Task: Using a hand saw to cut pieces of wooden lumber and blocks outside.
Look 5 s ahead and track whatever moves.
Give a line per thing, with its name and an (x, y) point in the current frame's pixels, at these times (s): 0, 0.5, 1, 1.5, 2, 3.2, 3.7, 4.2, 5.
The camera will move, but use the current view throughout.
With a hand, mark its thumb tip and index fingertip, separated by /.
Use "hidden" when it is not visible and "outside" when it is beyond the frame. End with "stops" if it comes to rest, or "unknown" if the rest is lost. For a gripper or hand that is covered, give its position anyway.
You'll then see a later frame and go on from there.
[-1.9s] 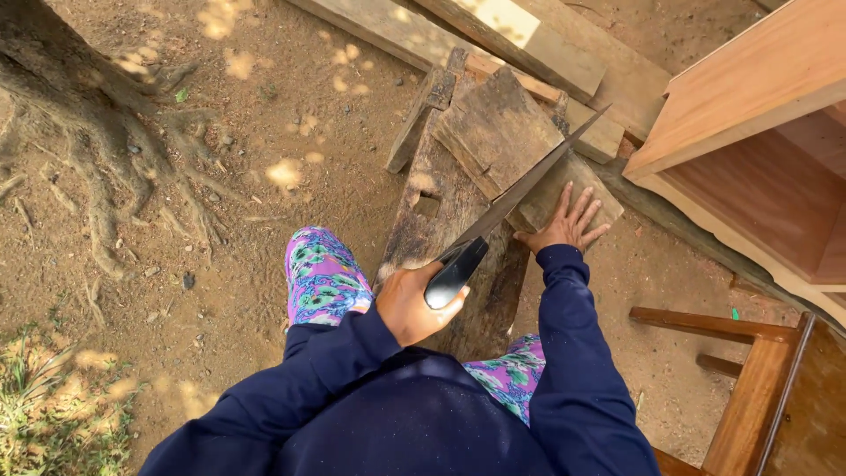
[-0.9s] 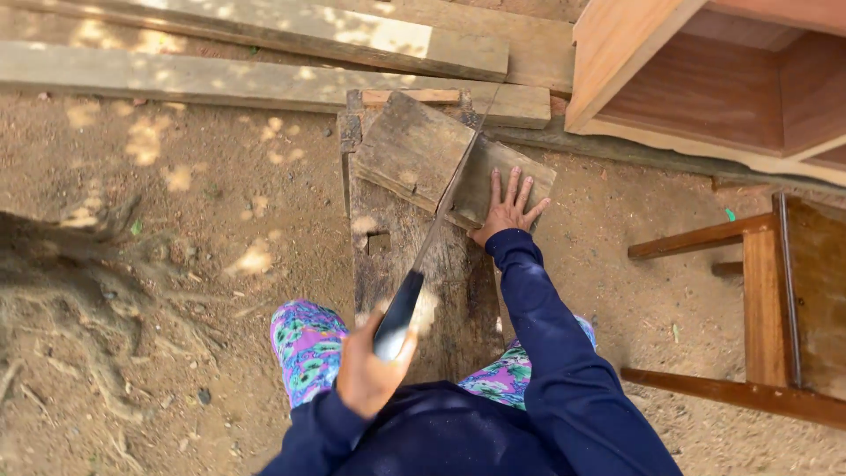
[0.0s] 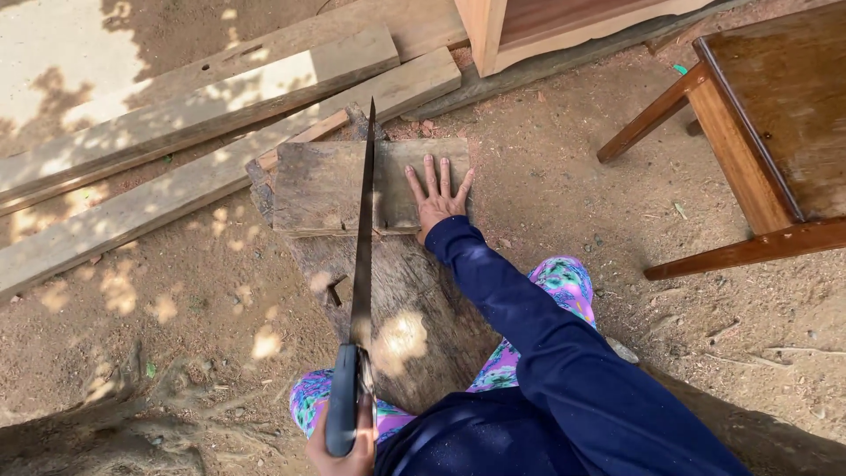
hand saw with dark handle: (362, 271) (371, 139) (358, 240) (370, 206) (369, 170) (373, 207) (369, 209) (365, 211) (364, 201)
left hand: (368, 396)/(358, 389) (377, 236)/(374, 242) (352, 343)/(349, 351) (379, 309)/(374, 307) (370, 263)/(366, 266) (377, 329)/(374, 325) unknown
right hand: (424, 238)/(409, 165) (425, 237)/(410, 168) (422, 239)/(408, 169) (422, 237)/(409, 169) (423, 236)/(407, 170) (426, 221)/(411, 161) (426, 231)/(409, 162) (428, 224)/(405, 164) (419, 234)/(405, 163)

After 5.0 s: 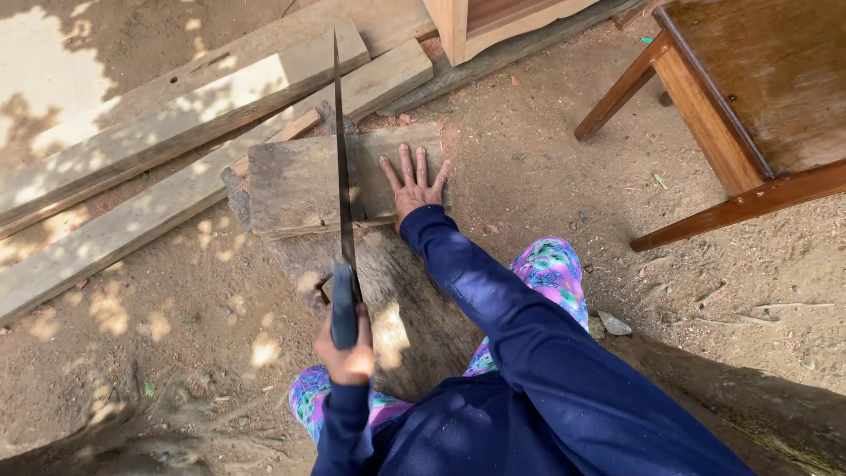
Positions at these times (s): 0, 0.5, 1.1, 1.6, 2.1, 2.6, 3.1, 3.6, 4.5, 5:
hand saw with dark handle: (345, 198) (341, 189) (345, 291) (338, 171) (347, 217) (354, 256) (343, 217) (352, 277) (365, 270) (341, 179)
left hand: (361, 312)/(356, 309) (351, 293)/(347, 293) (367, 412)/(359, 405) (351, 265)/(349, 270) unknown
right hand: (405, 227)/(384, 158) (413, 223)/(384, 162) (406, 229)/(382, 163) (412, 225)/(384, 163) (416, 222)/(383, 171) (412, 223)/(384, 168) (408, 234)/(384, 172) (414, 234)/(385, 179) (410, 244)/(388, 184) (413, 240)/(392, 179)

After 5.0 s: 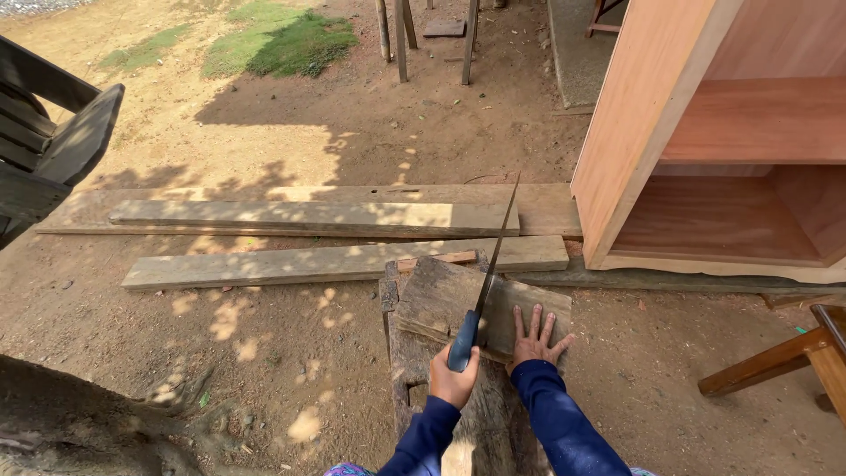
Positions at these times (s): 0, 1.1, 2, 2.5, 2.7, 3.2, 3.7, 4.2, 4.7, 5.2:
hand saw with dark handle: (485, 284) (465, 354) (457, 366) (470, 312) (476, 337) (476, 304) (466, 366) (478, 284) (459, 369) (478, 310)
left hand: (477, 352)/(471, 354) (449, 442)/(442, 426) (442, 443)/(435, 434) (457, 383)/(451, 389) (462, 432)/(454, 426) (468, 374)/(459, 378) (448, 466)/(441, 451) (470, 352)/(463, 354) (447, 449)/(438, 436) (472, 379)/(466, 377)

